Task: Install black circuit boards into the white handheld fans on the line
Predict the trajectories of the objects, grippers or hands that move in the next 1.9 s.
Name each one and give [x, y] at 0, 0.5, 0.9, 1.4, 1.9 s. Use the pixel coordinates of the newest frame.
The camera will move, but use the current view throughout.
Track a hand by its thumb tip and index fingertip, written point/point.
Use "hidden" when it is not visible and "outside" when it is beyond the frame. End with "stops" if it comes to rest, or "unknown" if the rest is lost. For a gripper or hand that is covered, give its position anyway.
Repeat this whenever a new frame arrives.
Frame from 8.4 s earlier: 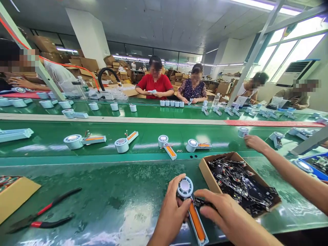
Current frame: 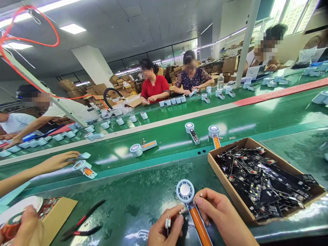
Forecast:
white handheld fan: [192, 208] [187, 201] [186, 201] stops
black circuit board: hidden hidden hidden [168, 215] [174, 221]
right hand: [195, 198]/[197, 209] [187, 219]/[183, 211] [192, 214]/[184, 218] [193, 213]/[187, 217] [196, 212]/[191, 219]

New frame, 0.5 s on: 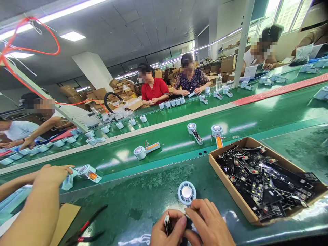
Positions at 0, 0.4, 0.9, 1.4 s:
black circuit board: hidden hidden [170, 218] [177, 224]
right hand: [190, 222]/[185, 213] [195, 217]/[187, 220] [196, 215]/[190, 220] [199, 214]/[193, 221]

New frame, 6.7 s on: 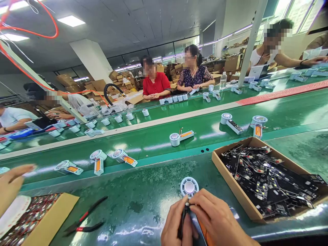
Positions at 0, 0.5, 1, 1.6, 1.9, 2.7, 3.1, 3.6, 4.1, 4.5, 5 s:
white handheld fan: [193, 204] [194, 206] [194, 206] [191, 198] [192, 197] [193, 195] [198, 207] [198, 206] [198, 208] stops
black circuit board: [183, 219] [181, 219] [180, 219] [182, 220] [183, 219] [184, 217] [208, 190] [209, 208] [213, 214] [209, 214] [210, 216]
right hand: [196, 206]/[190, 210] [198, 209]/[197, 212] [193, 204]/[190, 209] [193, 207]/[188, 212] [194, 205]/[189, 213] [195, 214]/[180, 211] [208, 191]/[204, 184] [219, 211]/[213, 210] [213, 217]/[209, 220] [209, 217]/[208, 234] [209, 217]/[201, 208]

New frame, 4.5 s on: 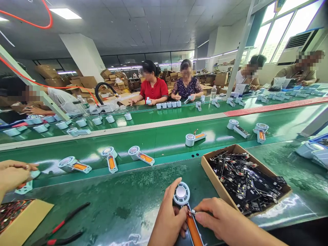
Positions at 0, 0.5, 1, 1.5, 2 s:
black circuit board: [197, 214] [198, 216] [197, 219] [195, 219] [197, 224]
right hand: [197, 216]/[196, 233] [197, 217]/[190, 209] [194, 218]/[190, 207] [195, 220]/[191, 206] [204, 245]/[196, 229]

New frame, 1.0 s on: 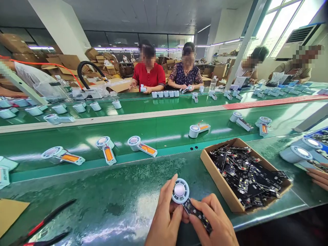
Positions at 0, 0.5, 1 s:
left hand: [180, 203]/[177, 178] [186, 207]/[178, 179] [185, 206]/[178, 179]
right hand: [194, 214]/[189, 203] [195, 216]/[190, 202] [204, 241]/[195, 224]

